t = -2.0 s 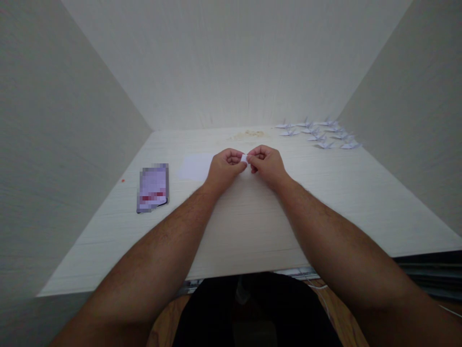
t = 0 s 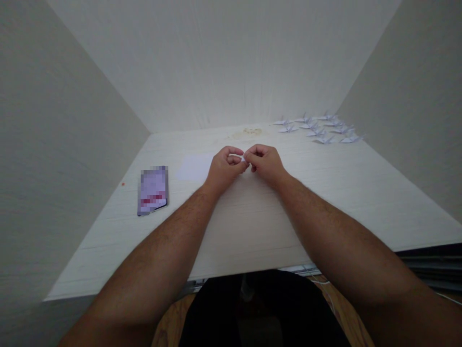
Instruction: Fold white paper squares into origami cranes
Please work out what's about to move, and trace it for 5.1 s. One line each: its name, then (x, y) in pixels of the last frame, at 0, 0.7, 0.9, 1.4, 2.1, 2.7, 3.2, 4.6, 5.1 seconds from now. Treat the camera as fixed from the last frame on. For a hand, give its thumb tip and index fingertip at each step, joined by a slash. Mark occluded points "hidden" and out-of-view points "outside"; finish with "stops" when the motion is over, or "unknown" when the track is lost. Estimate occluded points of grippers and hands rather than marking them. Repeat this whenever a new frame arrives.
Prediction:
left hand: (249, 165)/(242, 155) (251, 167)/(245, 155) (252, 166)/(246, 154) (248, 163)/(244, 154) (238, 155)/(238, 154) (238, 153)/(238, 154) (244, 156)/(235, 154) stops

